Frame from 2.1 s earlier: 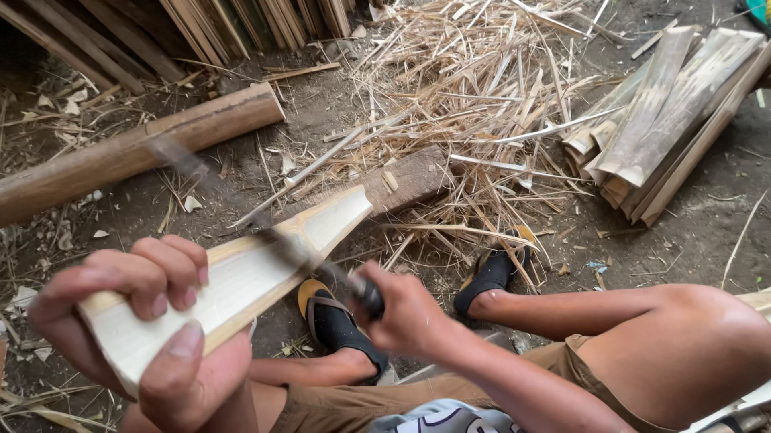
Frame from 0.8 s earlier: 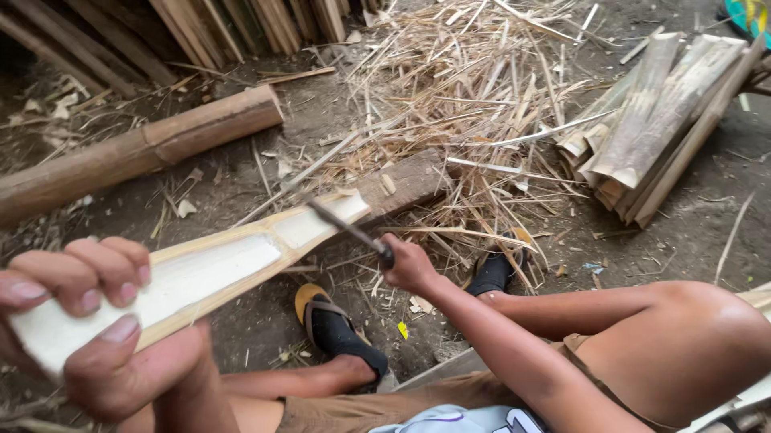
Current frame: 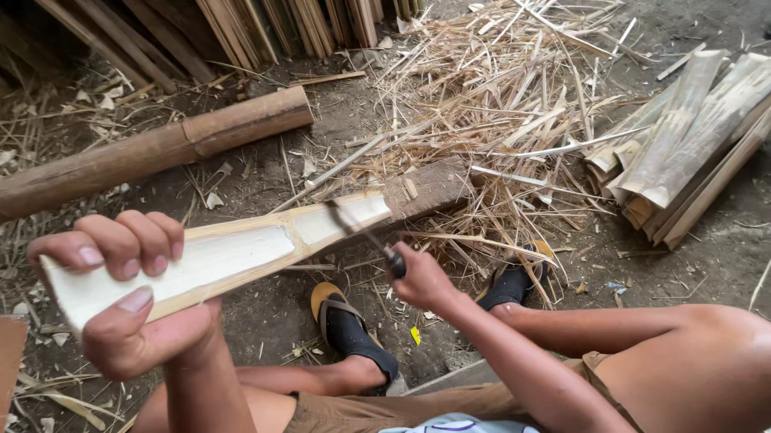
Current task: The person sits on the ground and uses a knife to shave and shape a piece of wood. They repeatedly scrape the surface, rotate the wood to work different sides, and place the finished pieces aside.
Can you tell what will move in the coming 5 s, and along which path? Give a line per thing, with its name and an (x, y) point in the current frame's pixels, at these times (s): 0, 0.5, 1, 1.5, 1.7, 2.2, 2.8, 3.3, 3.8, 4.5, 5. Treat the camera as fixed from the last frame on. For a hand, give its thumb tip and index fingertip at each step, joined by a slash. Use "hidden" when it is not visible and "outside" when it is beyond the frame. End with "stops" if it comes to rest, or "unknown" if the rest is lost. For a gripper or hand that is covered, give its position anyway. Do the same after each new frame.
long knife with black handle: (367, 236) (346, 248) (395, 229) (396, 224) (392, 233) (414, 213) (394, 227) (410, 213) (338, 230) (397, 234) (357, 229)
flat split bamboo slat: (229, 255) (224, 249) (222, 250) (215, 249) (226, 245) (234, 232) (232, 235) (226, 232) (248, 240) (237, 240) (219, 229)
left hand: (137, 301)/(100, 265) (142, 292)/(102, 259) (126, 288)/(84, 260) (129, 279)/(76, 253) (131, 269)/(90, 242) (104, 246)/(159, 190) (79, 232)/(135, 215) (78, 215)/(112, 211) (153, 240)/(189, 237) (112, 240)/(164, 241) (67, 222)/(114, 227)
right hand: (402, 276)/(403, 265) (389, 300)/(386, 282) (408, 272)/(410, 263) (425, 276)/(425, 264) (419, 276)/(418, 261) (429, 265)/(434, 254) (407, 266)/(410, 257) (430, 259)/(428, 249) (394, 301)/(394, 282) (415, 272)/(415, 260) (395, 273)/(391, 256)

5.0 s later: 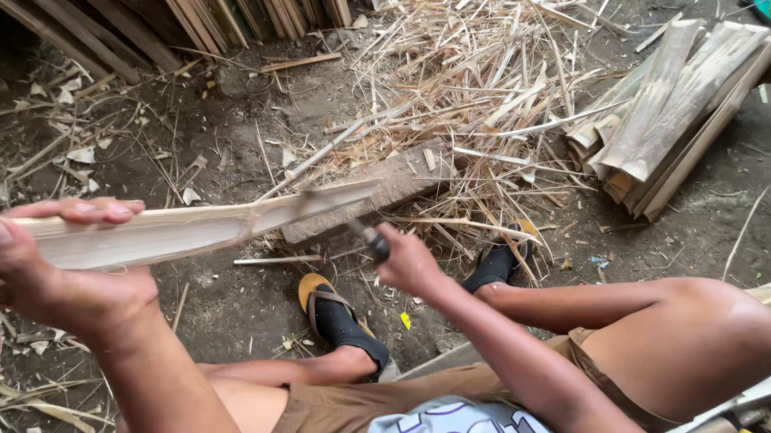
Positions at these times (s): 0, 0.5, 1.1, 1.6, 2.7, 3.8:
long knife with black handle: (343, 219) (270, 213) (378, 220) (309, 222) (389, 211) (378, 204)
flat split bamboo slat: (193, 232) (193, 224) (208, 210) (196, 206) (214, 199) (193, 187)
left hand: (15, 239)/(75, 238) (26, 219)/(46, 209) (189, 215)/(103, 187) (181, 235)/(95, 205) (183, 218)/(134, 212) (120, 183)/(90, 195)
right hand: (385, 261)/(380, 244) (355, 281)/(356, 260) (405, 277)/(405, 263) (383, 302)/(379, 283) (412, 265)/(414, 252) (408, 251)/(405, 236)

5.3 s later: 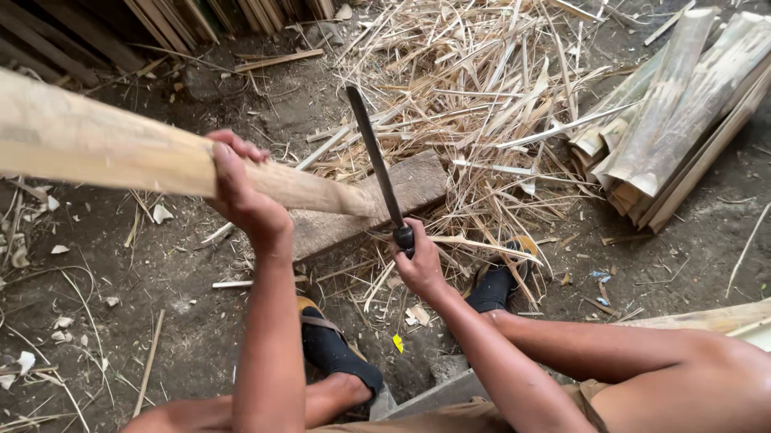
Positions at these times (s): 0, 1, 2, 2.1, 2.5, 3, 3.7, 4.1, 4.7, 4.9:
long knife with black handle: (381, 171) (365, 169) (375, 180) (368, 195) (465, 122) (429, 134) (369, 199) (368, 144) (399, 163) (399, 163)
flat split bamboo slat: (193, 162) (182, 225) (183, 203) (178, 226) (182, 233) (190, 226) (185, 220) (256, 183) (708, 107) outside
left hand: (227, 145)/(235, 139) (236, 190)/(233, 188) (270, 177)/(256, 176) (265, 181)/(248, 178) (257, 191)/(254, 193) (254, 189)/(252, 189) (265, 202)/(245, 184) (238, 154)/(253, 153) (627, 218)/(616, 176) (651, 245)/(650, 221)
right hand: (397, 246)/(401, 227) (385, 240)/(388, 231) (388, 234)/(394, 228) (391, 246)/(392, 241) (404, 226)/(410, 226) (396, 226)/(405, 221) (391, 253)/(395, 246) (397, 240)/(391, 170) (603, 256)/(640, 230) (636, 250)/(683, 253)

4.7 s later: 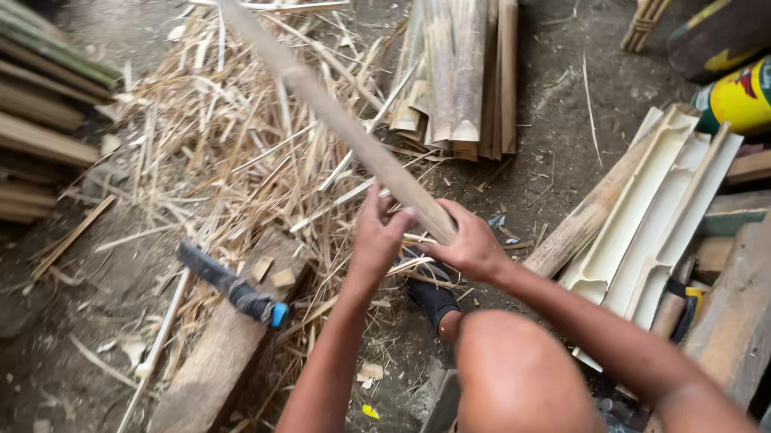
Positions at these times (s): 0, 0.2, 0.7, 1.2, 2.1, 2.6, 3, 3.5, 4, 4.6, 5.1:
long knife with black handle: (229, 284) (229, 284) (229, 284) hidden hidden (185, 275) (193, 324) (63, 337) (133, 339) (154, 316) (297, 260)
flat split bamboo slat: (343, 126) (478, 56) (367, 118) stops
curved half bamboo piece with node: (626, 210) (626, 210) (626, 210) (615, 206) outside outside hidden hidden hidden hidden hidden
left hand: (409, 210)/(383, 177) (457, 199)/(448, 176) (505, 194)/(506, 177) (536, 259)/(545, 250) (131, 324)/(85, 303) (93, 392)/(57, 398) outside outside outside outside outside
right hand: (421, 251)/(435, 201) (457, 205)/(492, 175) (516, 187)/(526, 180) (559, 282)/(576, 269) (314, 331)/(273, 330) (239, 291)/(225, 265) (283, 353)/(264, 325) (230, 397)/(233, 373) (253, 369)/(257, 357) (259, 357)/(262, 345) (334, 297)/(336, 283)

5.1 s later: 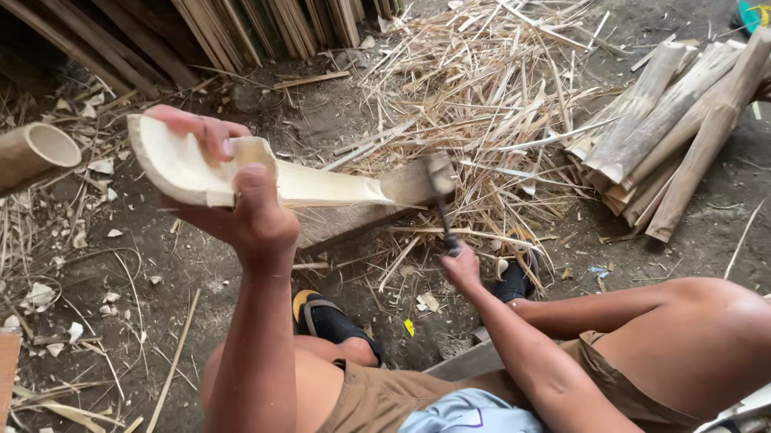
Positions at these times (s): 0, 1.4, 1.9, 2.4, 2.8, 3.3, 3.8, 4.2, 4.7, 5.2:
long knife with black handle: (441, 210) (342, 205) (351, 198) (346, 207) (363, 198) (322, 218) (317, 204) (335, 200) (340, 198) (386, 211)
curved half bamboo piece with node: (265, 178) (311, 225) (311, 211) (274, 222) (253, 207) (256, 201) (247, 193) (251, 186) (250, 177) (232, 195)
left hand: (258, 167)/(186, 116) (300, 237)/(244, 221) (294, 219)/(241, 203) (241, 217)/(180, 190) (212, 197)/(140, 160) (221, 188)/(127, 139) (203, 192)/(98, 136) (215, 189)/(114, 134) (213, 189)/(114, 132) (194, 199)/(100, 149)
right hand: (439, 256)/(447, 249) (386, 274)/(399, 261) (388, 274)/(398, 258) (384, 264)/(389, 257) (387, 252)/(391, 244) (364, 292)/(372, 269) (370, 273)/(377, 258) (372, 265)/(379, 250) (375, 259)/(382, 245) (398, 260)/(408, 246)

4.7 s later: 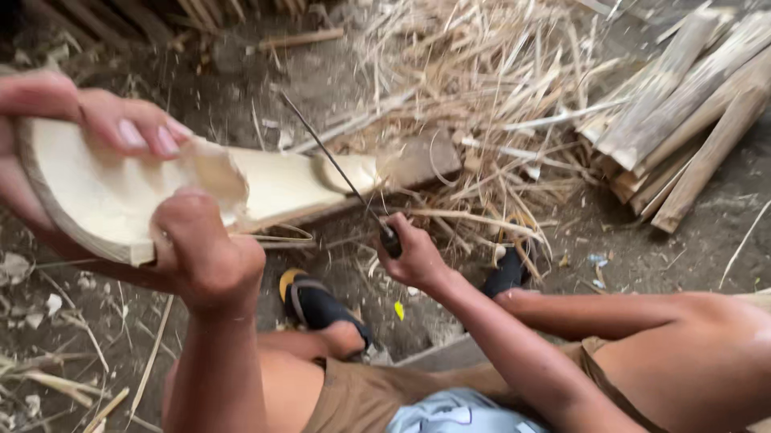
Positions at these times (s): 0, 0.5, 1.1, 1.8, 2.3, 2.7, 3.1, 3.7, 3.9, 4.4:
long knife with black handle: (346, 178) (394, 190) (304, 208) (330, 198) (353, 203) (345, 197) (359, 192) (393, 196) (402, 186) (429, 200)
curved half bamboo piece with node: (235, 186) (214, 207) (270, 325) (253, 311) (203, 271) (173, 265) (165, 264) (207, 220) (200, 224) (221, 251)
left hand: (187, 204)/(40, 137) (165, 214)/(24, 159) (248, 374)/(150, 350) (197, 347)/(84, 320) (137, 309)/(1, 268) (110, 299)/outside (109, 290)/outside (134, 246)/outside (120, 236)/outside (75, 279)/(132, 210)
right hand: (382, 246)/(390, 231) (406, 243)/(417, 227) (367, 312)/(375, 292) (372, 276)/(378, 254) (372, 260)/(376, 244) (371, 253)/(372, 235) (388, 241)/(388, 224) (407, 236)/(415, 220) (422, 237)/(427, 225) (443, 253)/(444, 225)

